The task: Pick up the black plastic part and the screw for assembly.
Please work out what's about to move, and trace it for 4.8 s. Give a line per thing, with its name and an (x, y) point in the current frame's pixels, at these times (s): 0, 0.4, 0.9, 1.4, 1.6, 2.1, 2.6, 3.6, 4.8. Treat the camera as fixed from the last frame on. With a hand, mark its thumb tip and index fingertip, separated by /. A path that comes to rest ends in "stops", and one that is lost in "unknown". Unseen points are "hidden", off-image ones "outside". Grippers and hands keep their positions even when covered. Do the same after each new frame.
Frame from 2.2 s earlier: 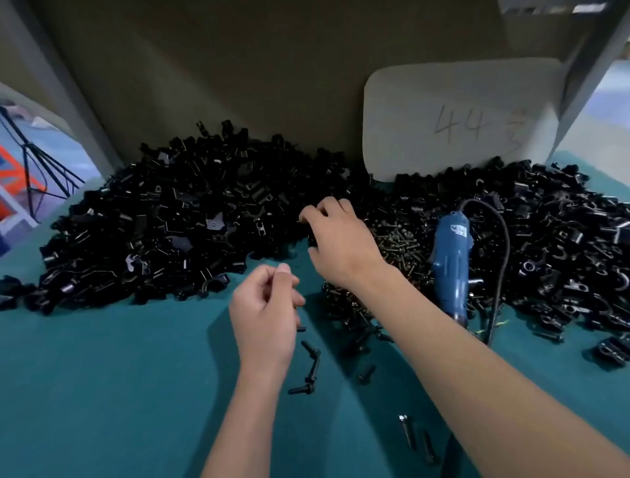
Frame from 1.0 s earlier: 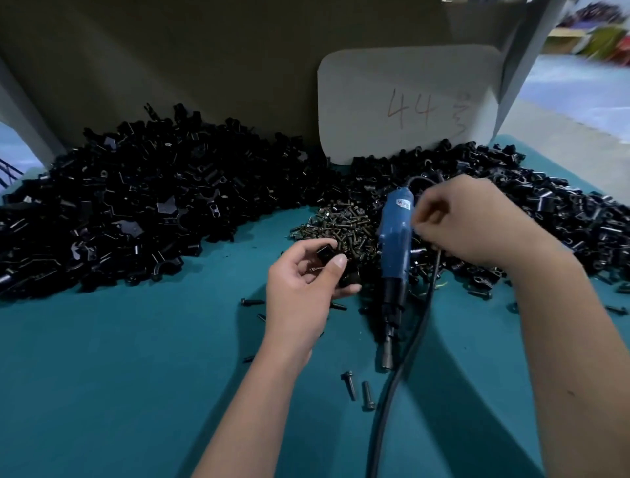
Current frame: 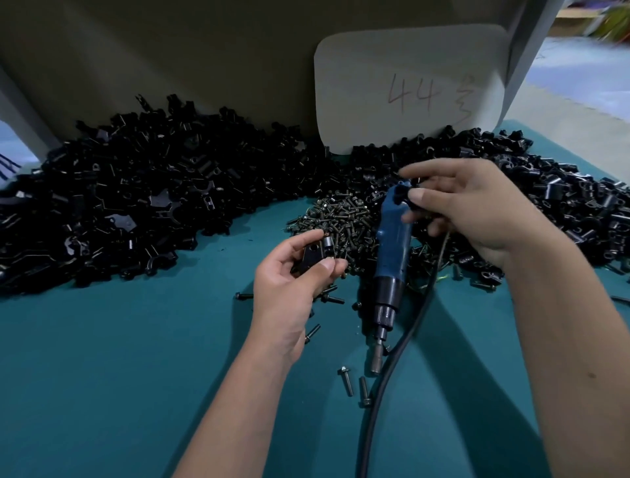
black plastic bracket: (315, 254) (315, 249) (313, 232) (298, 237) (290, 238) (278, 244) (242, 240) (288, 239) (289, 243)
black curved clamp piece: (405, 194) (348, 233) (326, 227) (311, 231) (301, 232) (289, 238) (253, 234) (295, 232) hidden
dark metal screw: (245, 296) (245, 296) (245, 296) (245, 296) (245, 296) (245, 296) (245, 296) (293, 221) (286, 230)
left hand: (332, 264)/(322, 235) (331, 258)/(316, 232) (318, 244)/(308, 221) (307, 240)/(296, 225) (297, 239)/(290, 226) (283, 243)/(281, 232) (246, 229)/(238, 227) (298, 247)/(286, 229) (296, 250)/(291, 232)
right hand: (412, 195)/(403, 178) (355, 248)/(340, 221) (338, 232)/(321, 219) (321, 236)/(298, 224) (315, 239)/(292, 229) (301, 243)/(282, 237) (266, 287)/(287, 291) (300, 221)/(301, 223) (287, 218)/(313, 258)

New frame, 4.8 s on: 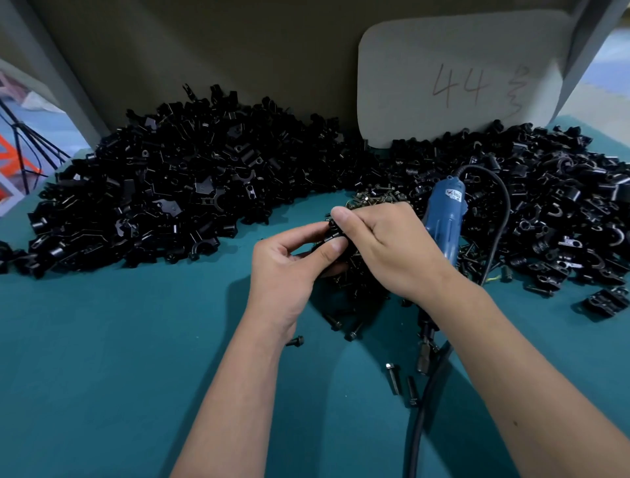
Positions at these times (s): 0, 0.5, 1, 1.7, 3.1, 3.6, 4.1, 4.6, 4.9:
black plastic bracket: (336, 235) (333, 236) (328, 231) (294, 228) (369, 242) (375, 235) (376, 234) (384, 238) (379, 237)
black curved clamp piece: hidden hidden hidden (304, 227) (380, 240) (385, 234) stops
dark metal screw: hidden hidden hidden hidden (393, 241) (393, 234) (396, 229) (402, 229) (406, 229)
left hand: (343, 242)/(337, 223) (338, 246)/(334, 226) (336, 242)/(334, 221) (304, 227)/(292, 215) (390, 254)/(368, 233) (395, 251)/(377, 230) (394, 249)/(378, 229) (403, 256)/(389, 231) (397, 252)/(380, 227)
right hand: (336, 208)/(359, 250) (334, 214)/(354, 247) (337, 215)/(354, 243) (285, 255)/(316, 285) (397, 234)/(400, 231) (400, 232)/(400, 233) (404, 227)/(397, 231) (409, 213)/(416, 243) (414, 215)/(421, 249)

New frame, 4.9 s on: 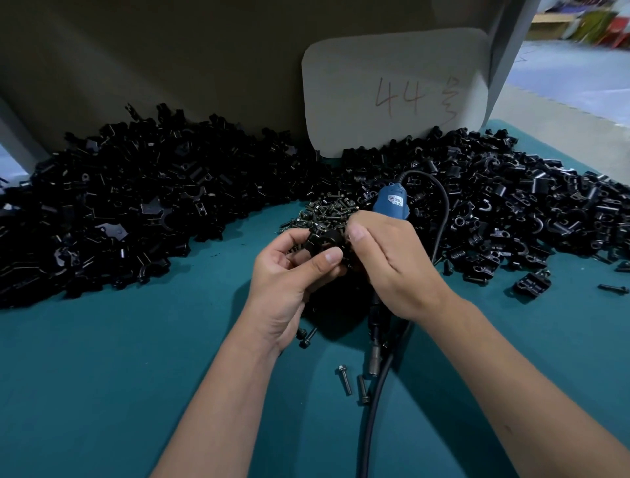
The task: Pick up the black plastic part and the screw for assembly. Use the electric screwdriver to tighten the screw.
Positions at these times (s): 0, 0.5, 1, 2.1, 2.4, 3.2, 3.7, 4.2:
blue electric screwdriver: (385, 266) (385, 266) (385, 266) (385, 266) (385, 266) (385, 266) (385, 264) (459, 170)
black plastic bracket: (323, 244) (316, 242) (317, 242) (321, 240) (317, 241) (319, 240) (303, 239) (287, 238)
dark metal screw: (346, 235) (336, 233) (333, 232) (338, 232) (331, 231) (343, 231) hidden hidden
left hand: (339, 257)/(326, 234) (330, 253)/(318, 234) (333, 256)/(321, 234) (335, 255)/(319, 233) (333, 254)/(317, 232) (337, 230)/(331, 238) (324, 229)/(313, 244) (305, 222)/(298, 249)
right hand: (352, 220)/(362, 252) (336, 224)/(347, 247) (341, 218)/(357, 253) (343, 222)/(356, 250) (336, 221)/(354, 252) (351, 214)/(364, 264) (366, 239)/(413, 217) (468, 127)/(455, 143)

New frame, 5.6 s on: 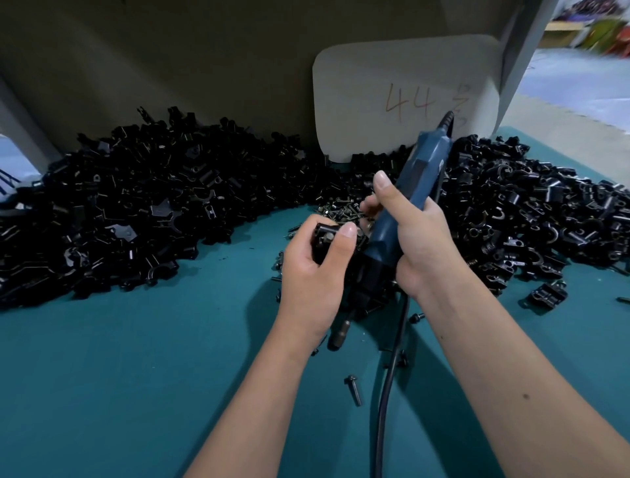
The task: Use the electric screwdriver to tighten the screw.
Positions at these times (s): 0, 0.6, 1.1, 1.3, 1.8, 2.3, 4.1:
blue electric screwdriver: (398, 217) (454, 195) (503, 180) (491, 179) (485, 173) (485, 168) hidden
black plastic bracket: (327, 241) (305, 243) (329, 265) (331, 268) (327, 269) (325, 269) hidden
left hand: (350, 221)/(344, 247) (320, 230)/(320, 253) (346, 253)/(337, 264) (351, 258)/(333, 279) (347, 261)/(328, 278) (344, 259)/(329, 275) unknown
right hand: (373, 174)/(379, 189) (451, 127)/(447, 155) (519, 116)/(515, 141) (504, 120)/(501, 146) (491, 119)/(492, 141) (483, 117)/(483, 140) unknown

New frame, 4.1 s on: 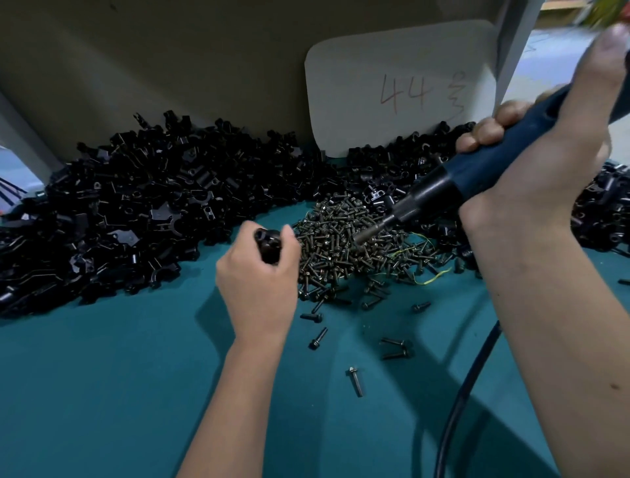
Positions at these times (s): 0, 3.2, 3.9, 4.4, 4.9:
blue electric screwdriver: hidden (470, 189) (494, 189) (392, 211) (373, 252)
black plastic bracket: hidden (325, 261) (264, 249) (290, 254) (300, 246)

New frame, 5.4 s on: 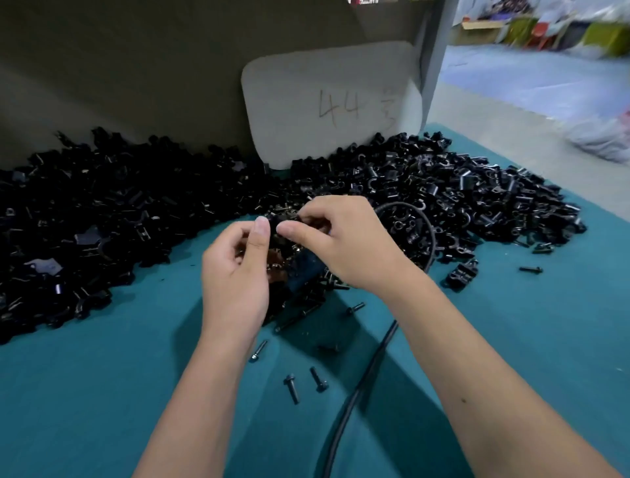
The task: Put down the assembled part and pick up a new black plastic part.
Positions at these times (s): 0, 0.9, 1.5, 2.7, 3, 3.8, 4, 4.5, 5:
black plastic bracket: (276, 258) (467, 264) hidden hidden hidden hidden hidden hidden hidden
black plastic bracket: hidden hidden hidden (233, 229) (268, 225) (287, 223) (271, 224) (284, 230) (287, 236)
black curved clamp piece: hidden hidden hidden (308, 200) (315, 212) (318, 203) (313, 199) (308, 214) (298, 225)
left hand: (260, 215)/(280, 235) (448, 276)/(457, 269) (357, 213)/(365, 207) (227, 232)/(234, 211) (256, 207)/(268, 218) (279, 225)/(279, 205) (265, 229)/(269, 205) (304, 241)/(291, 204) (319, 242)/(291, 226)
right hand: (280, 222)/(314, 241) (476, 272)/(469, 261) (373, 184)/(385, 202) (298, 215)/(287, 213) (273, 227)/(284, 219) (282, 210)/(279, 204) (292, 211)/(286, 190) (314, 204)/(301, 200) (301, 207)/(298, 222)

